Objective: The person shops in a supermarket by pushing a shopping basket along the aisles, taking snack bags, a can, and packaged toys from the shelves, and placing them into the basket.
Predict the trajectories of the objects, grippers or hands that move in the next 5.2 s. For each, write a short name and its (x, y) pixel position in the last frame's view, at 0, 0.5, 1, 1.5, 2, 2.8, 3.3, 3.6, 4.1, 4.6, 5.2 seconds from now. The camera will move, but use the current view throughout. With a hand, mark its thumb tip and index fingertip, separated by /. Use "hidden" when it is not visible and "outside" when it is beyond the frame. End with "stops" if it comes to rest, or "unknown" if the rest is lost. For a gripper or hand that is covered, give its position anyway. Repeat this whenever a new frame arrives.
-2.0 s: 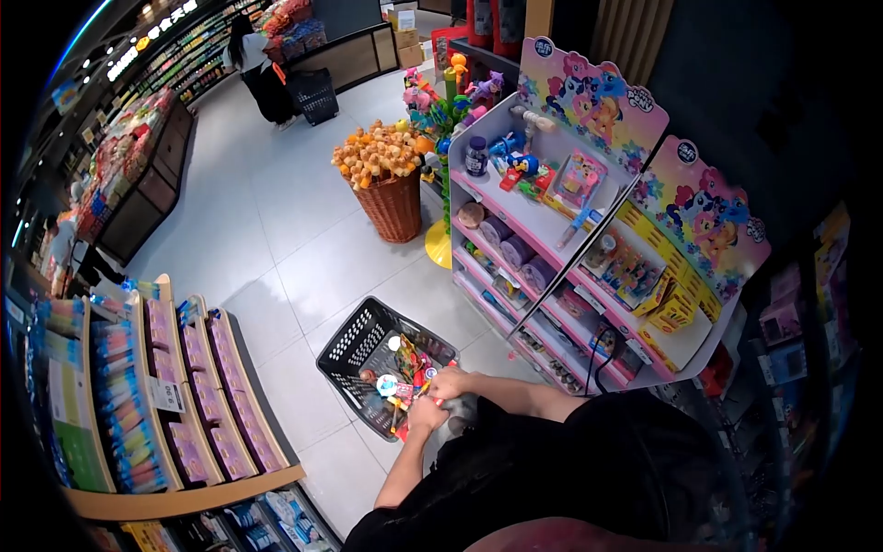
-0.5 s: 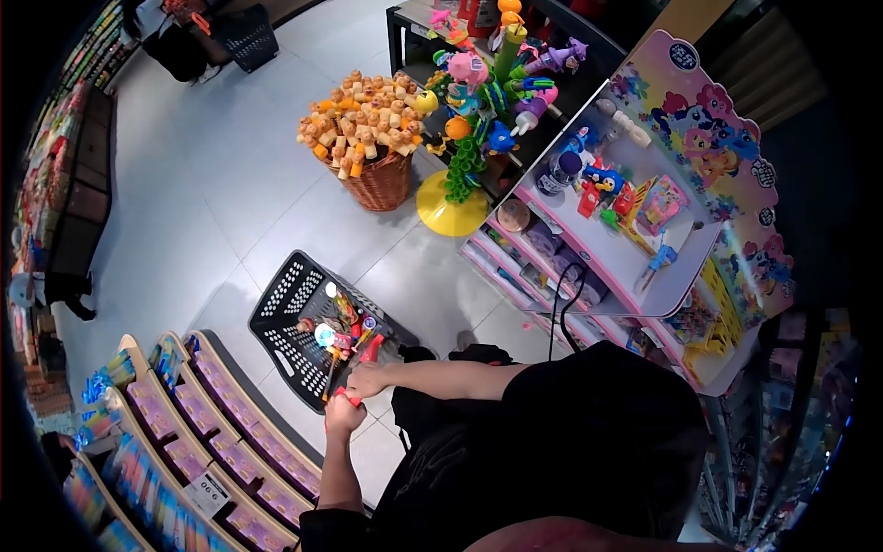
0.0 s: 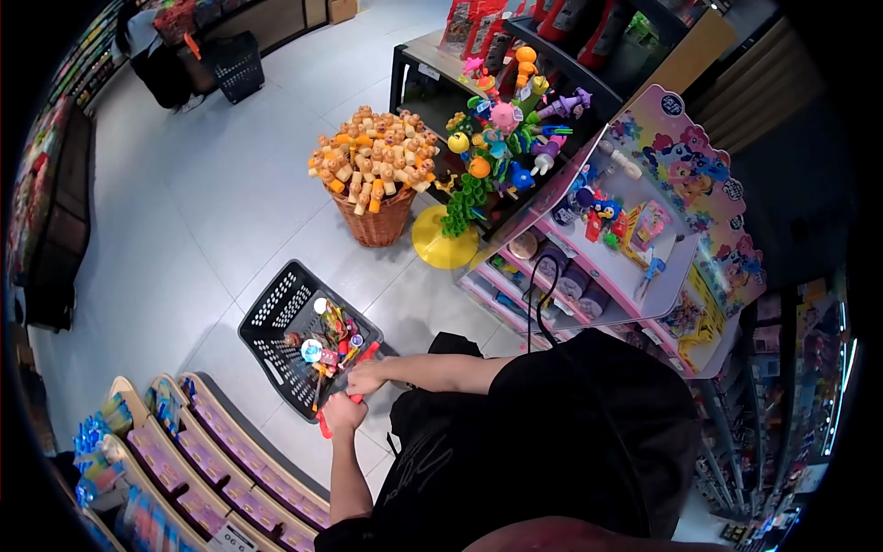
black shopping basket with red handle: (308, 339) (274, 315) (244, 290) (195, 334) (202, 363) (194, 357) (214, 354) (247, 364) (327, 388) (391, 442) (475, 466)
left hand: (358, 403)/(348, 403) (327, 359)/(318, 364) (300, 317)/(292, 329) (244, 297)/(245, 304) (218, 284)/(225, 292) (194, 266)/(206, 272) (201, 272)/(216, 278) (216, 286)/(231, 290) (257, 337)/(269, 337) (320, 404)/(330, 400) (406, 450)/(415, 443)
right hand: (350, 393)/(361, 390) (316, 352)/(326, 349) (283, 316)/(292, 313) (237, 303)/(246, 292) (224, 290)/(233, 290) (182, 263)/(185, 274) (191, 273)/(196, 283) (207, 290)/(208, 301) (246, 347)/(253, 360) (309, 416)/(316, 424) (398, 465)/(402, 471)

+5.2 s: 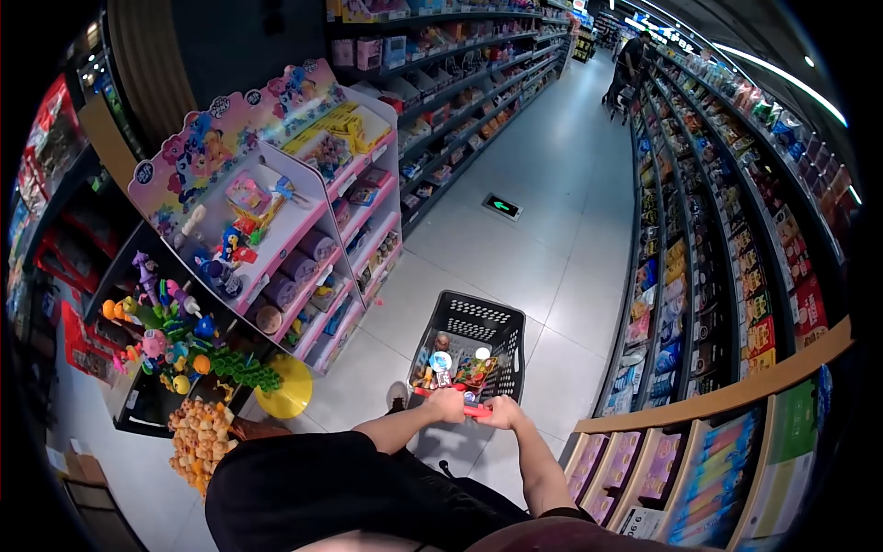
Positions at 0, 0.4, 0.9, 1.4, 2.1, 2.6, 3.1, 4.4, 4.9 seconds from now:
black shopping basket with red handle: (469, 348) (459, 289) (478, 242) (501, 195) (489, 158) (486, 148) (501, 130) (507, 103) (510, 100)
left hand: (459, 415)/(454, 408) (466, 351)/(464, 345) (482, 297)/(480, 296) (499, 236)/(495, 235) (485, 189)/(483, 190) (494, 177)/(493, 179) (501, 154)/(499, 155) (509, 117)/(508, 118) (516, 111)/(514, 113)
right hand: (477, 420)/(487, 413) (481, 356)/(489, 352) (497, 300)/(506, 301) (514, 234)/(519, 237) (497, 191)/(502, 194) (501, 175)/(504, 178) (505, 157)/(511, 161) (513, 121)/(518, 125) (518, 114)/(522, 118)

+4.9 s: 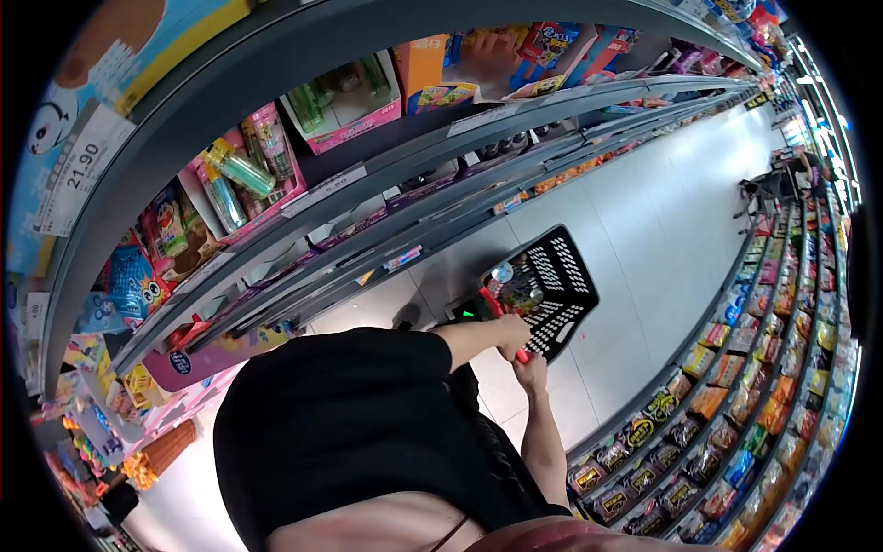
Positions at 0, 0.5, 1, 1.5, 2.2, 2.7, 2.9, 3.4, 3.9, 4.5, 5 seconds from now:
black shopping basket with red handle: (539, 294) (568, 275) (569, 268) (569, 272) (593, 267) (586, 257) stops
left hand: (508, 352)/(509, 343) (545, 326)/(546, 319) (539, 330)/(567, 320) (533, 330)/(561, 311) (558, 306)/(579, 283) (544, 310)/(539, 309) (472, 322)/(468, 318) (270, 342)/(261, 335) (161, 281)/(145, 277) (167, 282)/(151, 276) (162, 264)/(156, 278)
right hand: (511, 354)/(519, 356) (551, 332)/(556, 333) (560, 330)/(566, 331) (551, 326)/(557, 332) (574, 305)/(578, 312) (573, 284)/(580, 269) (515, 232)/(508, 223) (268, 336)/(260, 329) (645, 403)/(625, 403) (452, 376)/(455, 368) (470, 379)/(469, 374)

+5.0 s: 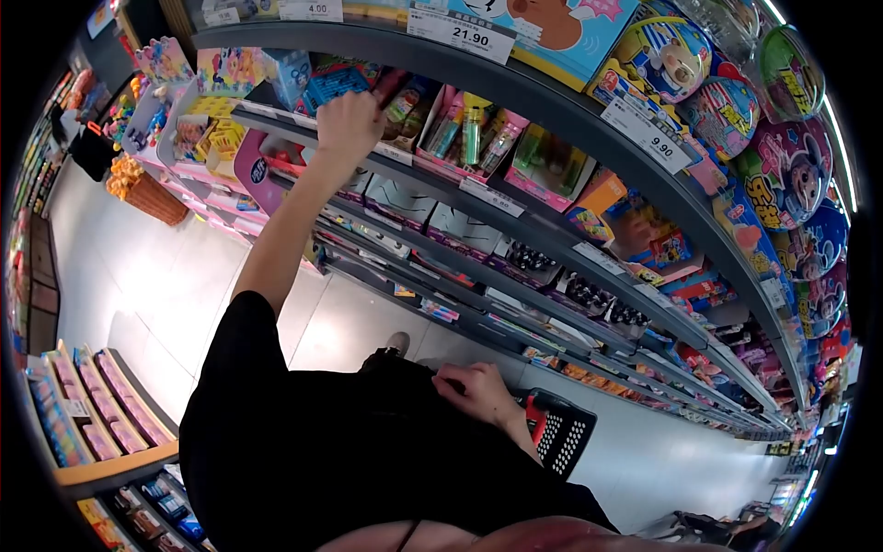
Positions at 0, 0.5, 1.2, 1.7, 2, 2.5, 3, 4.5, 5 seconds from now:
black shopping basket with red handle: (557, 432) (557, 432) (557, 432) (557, 432) (566, 445) (570, 444) (572, 446) (550, 454) (580, 463)
pink candy toy with fan wheel: (386, 90) (400, 201) (552, 368) (568, 470) (522, 445) (518, 422) (553, 437) hidden hidden
left hand: (380, 113)/(366, 113) (340, 203)/(350, 225) (527, 342)/(523, 352) (535, 449)/(568, 436) (519, 455)/(519, 453) (525, 462)/(527, 457) (523, 467)/(523, 466) (511, 455)/(516, 456) (542, 462)/(547, 462)
right hand: (439, 383)/(441, 380) (469, 327)/(467, 302) (587, 385)/(586, 369) (562, 475)/(561, 472) (519, 448)/(516, 447) (502, 420)/(499, 417) (521, 456)/(515, 454) (504, 466)/(506, 468) (534, 471)/(536, 471)

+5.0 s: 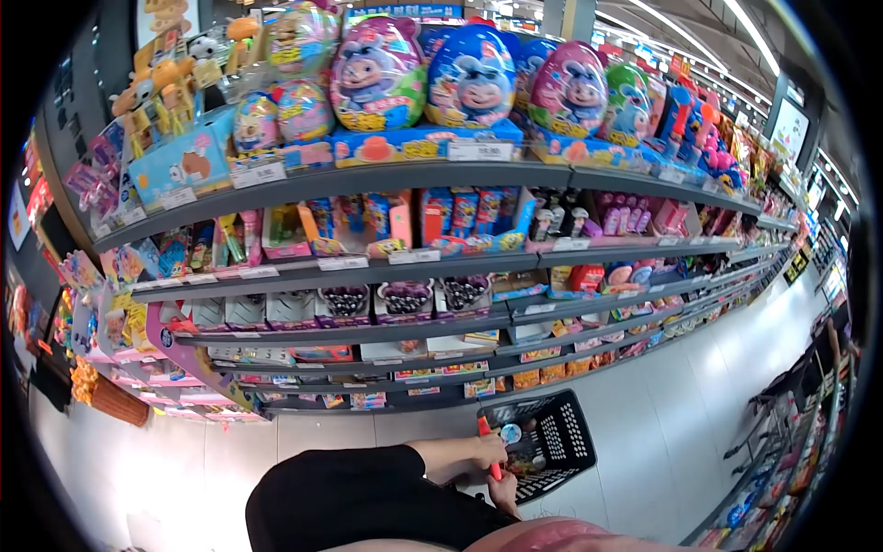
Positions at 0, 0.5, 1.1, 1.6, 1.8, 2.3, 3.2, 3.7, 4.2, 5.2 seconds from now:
black shopping basket with red handle: (538, 444) (562, 435) (591, 412) (617, 387) stops
large green and pink toy egg: (626, 105) (626, 105) (626, 105) (626, 105) (626, 105) (629, 106) (621, 216) (611, 287) (605, 294) (573, 300)
left hand: (484, 464)/(491, 461) (510, 455)/(534, 448) (550, 437)/(576, 431) (516, 397)/(533, 385) (542, 358)/(550, 347) (524, 340)/(528, 335) (635, 284)/(559, 217) (543, 279)/(581, 264) (550, 300)/(562, 299) (519, 338)/(543, 326)
right hand: (487, 476)/(493, 476) (511, 467)/(515, 467) (552, 455)/(555, 453) (639, 314)/(645, 305) (664, 183)/(678, 165) (628, 127)/(646, 97) (658, 237)/(650, 196) (650, 234)/(614, 216) (632, 249)/(612, 237) (599, 250)/(586, 232)

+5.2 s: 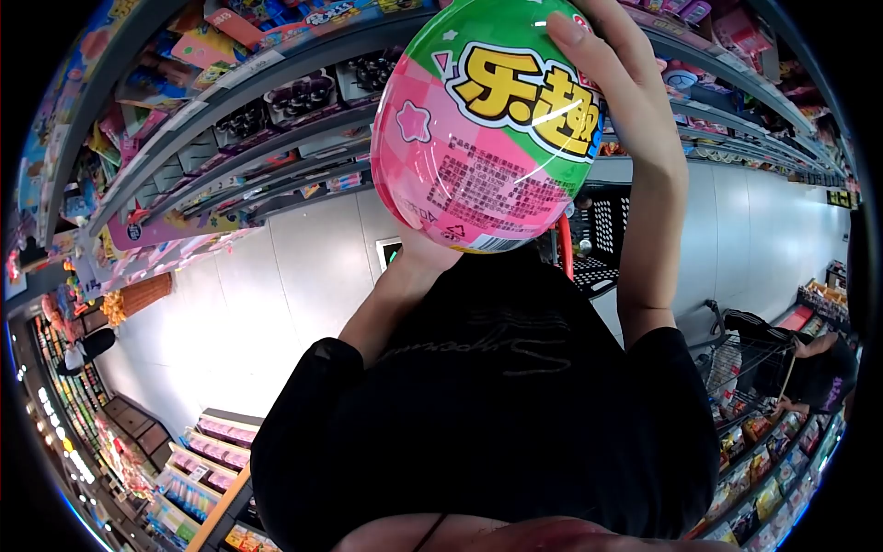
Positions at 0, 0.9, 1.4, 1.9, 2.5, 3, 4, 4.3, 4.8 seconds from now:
black shopping basket with red handle: (593, 241) (593, 241) (593, 241) (593, 241) (593, 241) (625, 218) (600, 209) (579, 249) (563, 290)
large green and pink toy egg: (488, 124) (501, 149) (523, 156) (522, 144) (590, 212) (593, 271) (541, 248) stops
right hand: (539, 22)/outside (576, 87)/(525, 31) (611, 118)/(586, 60) (605, 92)/(561, 35) (656, 209)/(652, 170) (602, 259)/(626, 270) (549, 267)/(549, 269) (540, 314)/(532, 311) (553, 340)/(551, 336)

